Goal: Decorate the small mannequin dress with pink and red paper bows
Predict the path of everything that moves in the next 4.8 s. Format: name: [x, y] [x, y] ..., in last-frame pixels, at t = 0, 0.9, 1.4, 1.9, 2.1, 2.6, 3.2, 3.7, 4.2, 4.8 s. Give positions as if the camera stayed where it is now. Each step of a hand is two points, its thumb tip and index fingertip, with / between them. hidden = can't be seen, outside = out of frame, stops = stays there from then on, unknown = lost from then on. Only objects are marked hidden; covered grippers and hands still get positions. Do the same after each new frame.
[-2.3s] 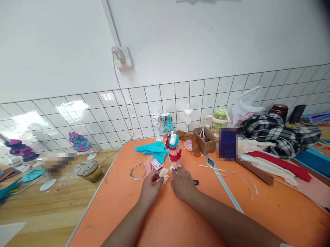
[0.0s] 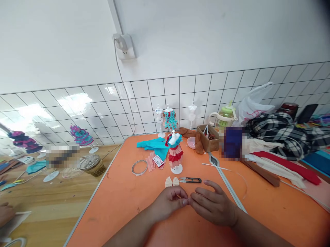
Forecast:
long thin white tape strip: hidden hidden [227, 173] [234, 173] [237, 173] stops
small white piece of tape: hidden hidden [182, 185] [182, 178] [181, 177] [187, 180] [182, 182] [179, 185] [180, 184] [184, 183]
left hand: [189, 201]/[188, 204] [184, 191]/[185, 194] [183, 189]/[185, 185] [176, 192]/[182, 176] [173, 190]/[182, 175] [183, 188]/[186, 183] [181, 186]/[186, 190] [178, 188]/[184, 191] [179, 187]/[184, 196] [183, 191]/[187, 193]
right hand: [198, 203]/[192, 206] [199, 192]/[194, 198] [221, 174]/[219, 168] [206, 175]/[203, 171] [189, 182]/[185, 178] [191, 177]/[191, 180] [185, 183]/[183, 186] [186, 188]/[180, 186] [185, 187]/[181, 184] [186, 180]/[188, 185]

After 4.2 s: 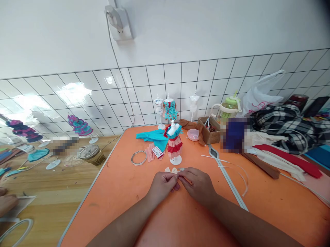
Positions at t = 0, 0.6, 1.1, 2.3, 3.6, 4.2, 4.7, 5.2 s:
pale pink paper bow: [171, 170] [171, 170] [171, 170] [171, 170] hidden [172, 175] [171, 177] [174, 180]
small white piece of tape: [177, 175] [182, 174] [208, 154] hidden hidden hidden hidden hidden
left hand: [177, 177]/[182, 186] [180, 181]/[185, 183] [178, 180]/[182, 182] [174, 176]/[179, 174] [180, 179]/[188, 175] [167, 169]/[167, 164] [167, 178]/[168, 170] [171, 180]/[171, 171]
right hand: [183, 177]/[178, 175] [184, 171]/[186, 175] [209, 148]/[213, 150] [180, 171]/[176, 169] [183, 170]/[180, 173] [187, 163]/[180, 161] [187, 166]/[182, 158] [180, 178]/[180, 155]

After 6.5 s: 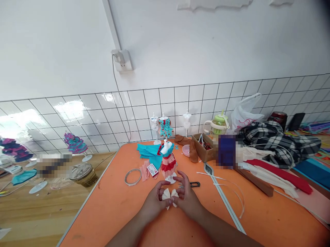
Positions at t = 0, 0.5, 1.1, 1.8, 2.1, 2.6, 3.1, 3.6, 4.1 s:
pale pink paper bow: [170, 198] [169, 193] [169, 187] [170, 190] [169, 189] [169, 192] [169, 194] [168, 193] [172, 196]
left hand: [174, 199]/[170, 185] [172, 195]/[171, 198] [169, 189]/[172, 190] [170, 189]/[171, 189] [169, 189]/[171, 188] [169, 191]/[172, 190] [169, 191]/[172, 192] [168, 190]/[171, 190] [169, 193]/[173, 197]
right hand: [175, 198]/[178, 173] [179, 192]/[178, 174] [179, 192]/[174, 189] [176, 193]/[170, 188] [177, 194]/[170, 187] [177, 193]/[169, 190] [177, 194]/[170, 191] [184, 198]/[171, 196] [181, 195]/[178, 196]

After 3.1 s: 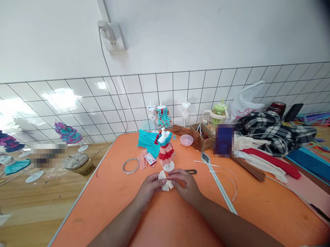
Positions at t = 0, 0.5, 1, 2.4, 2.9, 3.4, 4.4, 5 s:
pale pink paper bow: [166, 181] [165, 180] [169, 183] [171, 182] [168, 184] [168, 183] [168, 188] [163, 187]
left hand: [166, 179]/[169, 180] [165, 178]/[168, 178] [166, 181]/[170, 184] [171, 184]/[167, 172] [163, 186]/[166, 184] [162, 187]/[167, 187] [159, 188]/[165, 193] [154, 187]/[161, 192]
right hand: [173, 181]/[167, 179] [180, 185]/[168, 184] [178, 183]/[175, 184] [176, 179]/[175, 176] [182, 182]/[181, 169] [186, 173]/[178, 169] [178, 190]/[167, 186] [174, 196]/[164, 184]

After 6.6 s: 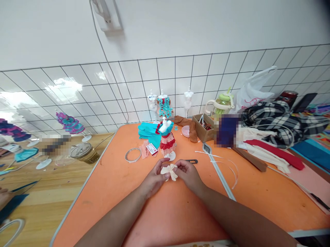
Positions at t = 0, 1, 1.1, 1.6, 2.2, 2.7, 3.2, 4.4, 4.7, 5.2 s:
pale pink paper bow: [170, 172] [172, 166] [171, 165] [173, 160] [170, 139] [176, 131] [178, 131] [178, 137] stops
small mannequin in red, pink and teal dress: [167, 139] [167, 139] [167, 139] [167, 139] [159, 135] [174, 137] [175, 136] [174, 140] [175, 138] [177, 139]
left hand: [170, 175]/[170, 160] [172, 171]/[172, 172] [171, 169]/[171, 170] [170, 168]/[166, 164] [168, 153]/[170, 152] [173, 158]/[175, 159] [174, 160]/[176, 160] [171, 160]/[171, 165] [173, 160]/[175, 163] [173, 161]/[171, 168]
right hand: [174, 167]/[176, 170] [174, 166]/[173, 160] [174, 166]/[174, 163] [177, 160]/[177, 159] [173, 139]/[176, 137] [181, 130]/[186, 127] [181, 129]/[188, 131] [181, 134]/[183, 120] [185, 133]/[193, 121] [183, 135]/[183, 135]

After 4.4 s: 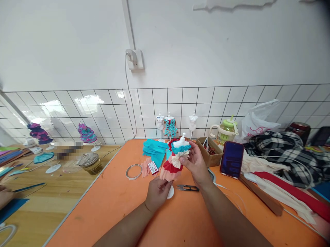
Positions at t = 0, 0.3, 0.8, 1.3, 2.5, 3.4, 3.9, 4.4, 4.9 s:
pale pink paper bow: [179, 158] [181, 156] [181, 158] [180, 158] [178, 153] [169, 146] hidden hidden hidden
small mannequin in red, pink and teal dress: [175, 161] [177, 160] [179, 161] [177, 160] [175, 158] [169, 153] [158, 151] [172, 151] [190, 148]
left hand: [171, 182]/[170, 188] [174, 183]/[175, 187] [173, 184]/[171, 192] [173, 183]/[172, 188] [173, 183]/[175, 185] [168, 175]/[172, 175] [161, 173]/[167, 179] [164, 174]/[168, 175] [165, 176]/[169, 177]
right hand: [182, 157]/[186, 143] [186, 156]/[195, 145] [184, 158]/[184, 158] [186, 159]/[187, 155] [189, 152]/[190, 150] [180, 179]/[176, 175] [164, 174]/[162, 169] [167, 170]/[166, 173] [186, 160]/[185, 162]

